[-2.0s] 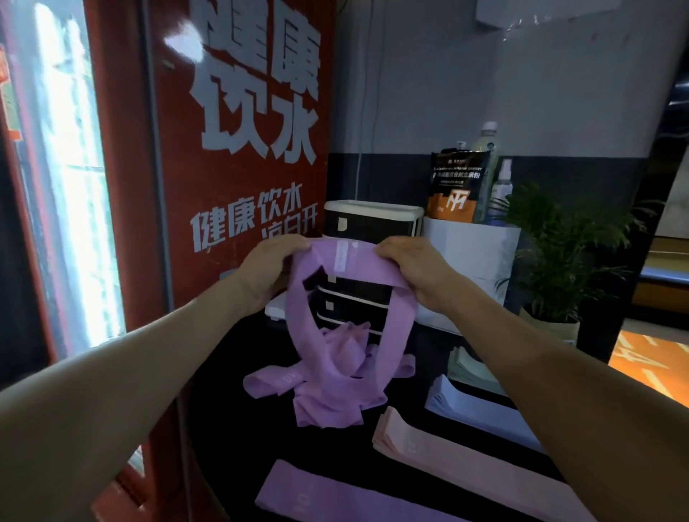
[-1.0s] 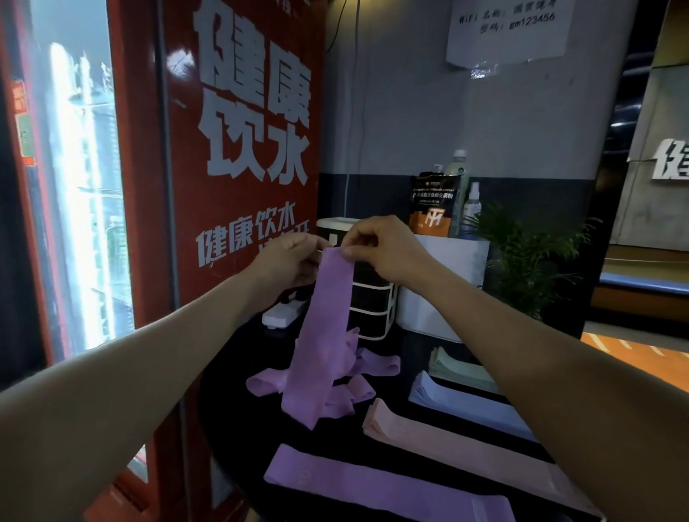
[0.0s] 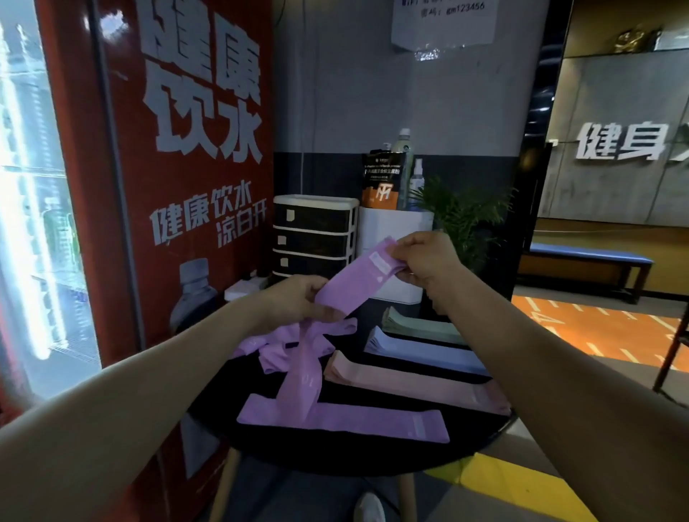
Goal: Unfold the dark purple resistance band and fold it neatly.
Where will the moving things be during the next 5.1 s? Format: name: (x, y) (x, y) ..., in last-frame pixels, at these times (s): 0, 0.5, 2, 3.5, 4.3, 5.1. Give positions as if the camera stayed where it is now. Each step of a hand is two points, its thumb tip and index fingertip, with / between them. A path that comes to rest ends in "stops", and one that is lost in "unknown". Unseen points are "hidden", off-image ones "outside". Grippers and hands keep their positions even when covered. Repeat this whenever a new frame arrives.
purple resistance band: (314, 328) (351, 358) (330, 418) (344, 414) stops
purple resistance band: hidden hidden hidden (292, 358) (300, 302) (291, 311)
left hand: (342, 319)/(343, 301) (281, 374)/(277, 368) (253, 389)/(251, 385) (275, 357)/(287, 343) (281, 294)/(278, 292) (283, 258)/(286, 261)
right hand: (388, 250)/(394, 250) (444, 340)/(444, 346) (330, 420)/(341, 388) (321, 342)/(317, 337) (315, 284)/(312, 282) (296, 258)/(286, 252)

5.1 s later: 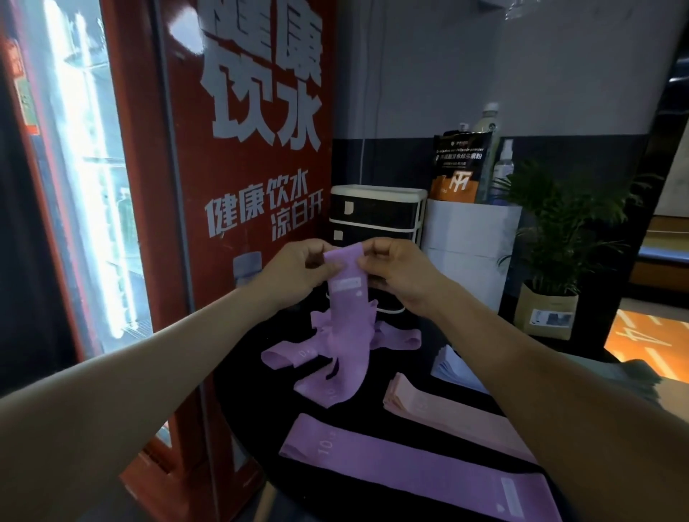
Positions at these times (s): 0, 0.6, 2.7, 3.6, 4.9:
purple resistance band: (349, 328) (331, 310) (407, 460) (395, 462) (383, 460)
left hand: (342, 262)/(345, 266) (351, 233)/(350, 233) (307, 412)/(296, 411) (316, 426)/(298, 421) (350, 440)/(351, 413)
right hand: (357, 262)/(346, 255) (356, 220)/(354, 221) (543, 472)/(550, 499) (384, 467)/(396, 422) (371, 445)/(385, 416)

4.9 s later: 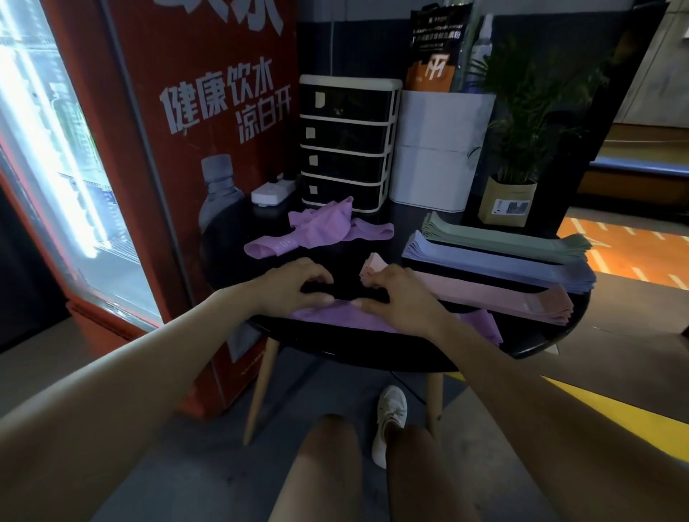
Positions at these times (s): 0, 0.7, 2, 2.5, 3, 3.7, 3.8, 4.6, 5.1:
purple resistance band: (361, 316) (385, 320) stops
purple resistance band: (280, 243) (288, 242) (324, 180) (326, 194) (350, 196) (343, 182) (348, 179) (354, 198) (372, 259)
left hand: (333, 301)/(332, 284) (269, 237)/(262, 227) (319, 126)/(329, 141) (310, 129)/(313, 138) (332, 115)/(337, 113) (334, 33)/(346, 67) (329, 60)/(337, 71) (266, 136)/(267, 159) (271, 213)/(277, 224)
right hand: (351, 301)/(362, 283) (304, 239)/(305, 237) (329, 113)/(323, 116) (355, 131)/(348, 119) (347, 112)/(342, 103) (333, 56)/(327, 61) (354, 55)/(340, 59) (403, 231)/(419, 230) (472, 279)/(478, 270)

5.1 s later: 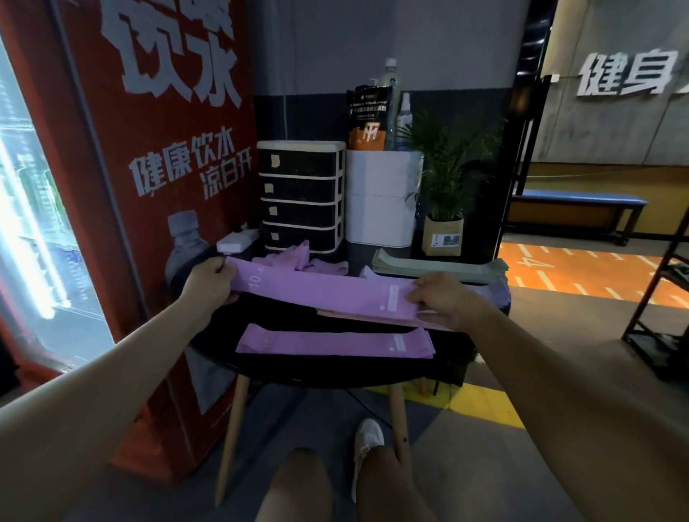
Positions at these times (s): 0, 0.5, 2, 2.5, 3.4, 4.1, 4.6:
purple resistance band: (323, 293) (337, 338) (327, 343) (330, 344) (337, 343) stops
purple resistance band: hidden hidden hidden hidden (284, 246) (284, 246) (265, 254)
left hand: (231, 260)/(237, 269) (254, 312)/(250, 315) (256, 320)/(242, 306) (296, 352)/(301, 330) (281, 264)/(279, 254) (281, 252)/(282, 255) (273, 241)/(266, 233)
right hand: (405, 301)/(407, 293) (428, 310)/(427, 321) (328, 350)/(335, 330) (346, 356)/(344, 330) (323, 254)/(322, 253) (317, 257)/(322, 264) (323, 221)/(319, 223)

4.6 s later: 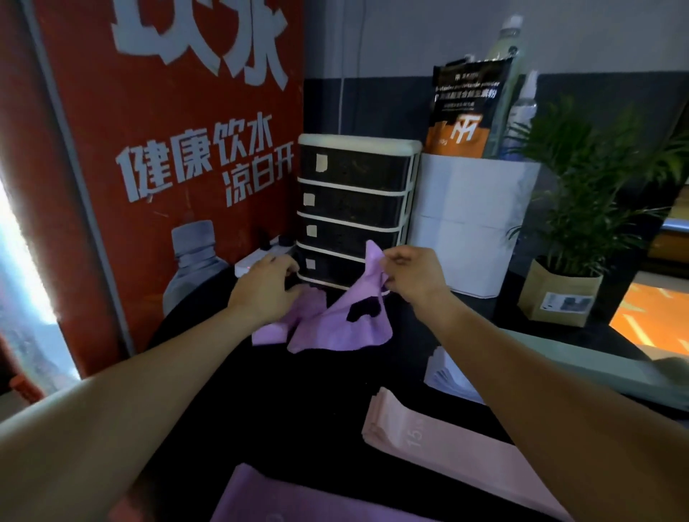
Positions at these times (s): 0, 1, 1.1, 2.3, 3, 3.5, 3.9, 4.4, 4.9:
purple resistance band: (350, 317) (365, 309) (373, 316) (393, 350) (421, 348) (398, 344) (376, 402) (393, 498) outside
left hand: (306, 285)/(297, 270) (320, 196)/(333, 194) (318, 195)/(333, 195) (391, 141)/(395, 170) (434, 161)/(450, 136) (274, 236)/(264, 229) (226, 325)/(230, 314) (230, 440)/(224, 451) (235, 493)/(231, 479)
right hand: (384, 263)/(377, 264) (405, 182)/(420, 179) (410, 187)/(423, 182) (433, 141)/(431, 146) (429, 212)/(428, 199) (484, 416)/(526, 447) (547, 480)/(556, 504) (574, 511)/outside outside

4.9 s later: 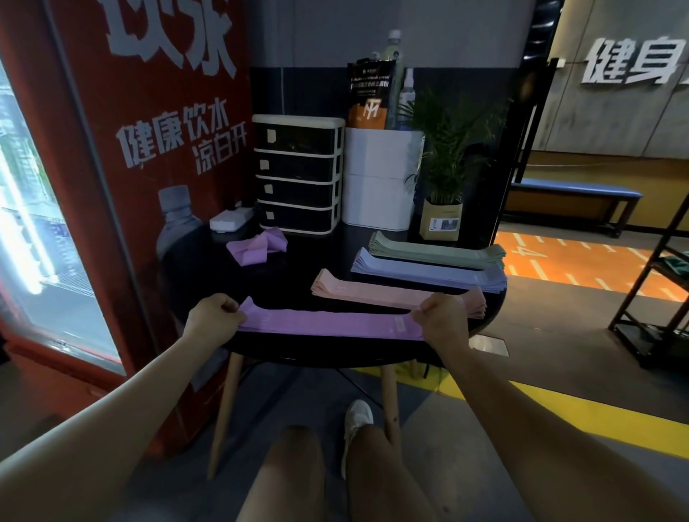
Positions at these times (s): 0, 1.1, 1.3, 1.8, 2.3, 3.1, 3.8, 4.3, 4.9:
purple resistance band: (331, 323) (315, 324) (318, 322) (329, 322) (294, 308) stops
purple resistance band: (256, 246) (256, 246) (256, 246) (256, 246) (256, 246) (266, 242) (274, 222) (287, 230) (288, 211)
left hand: (242, 315)/(238, 311) (247, 303)/(235, 286) (293, 324)/(294, 290) (291, 333)/(305, 308) (279, 264)/(280, 253) (265, 240)/(262, 236) (217, 188)/(223, 191) (255, 209)/(250, 214) (278, 210)/(279, 213)
right hand: (414, 312)/(419, 312) (312, 328)/(321, 306) (316, 333)/(322, 304) (348, 334)/(348, 313) (315, 249)/(318, 244) (283, 240)/(280, 235) (330, 204)/(322, 203) (321, 179)/(320, 179) (327, 174)/(326, 166)

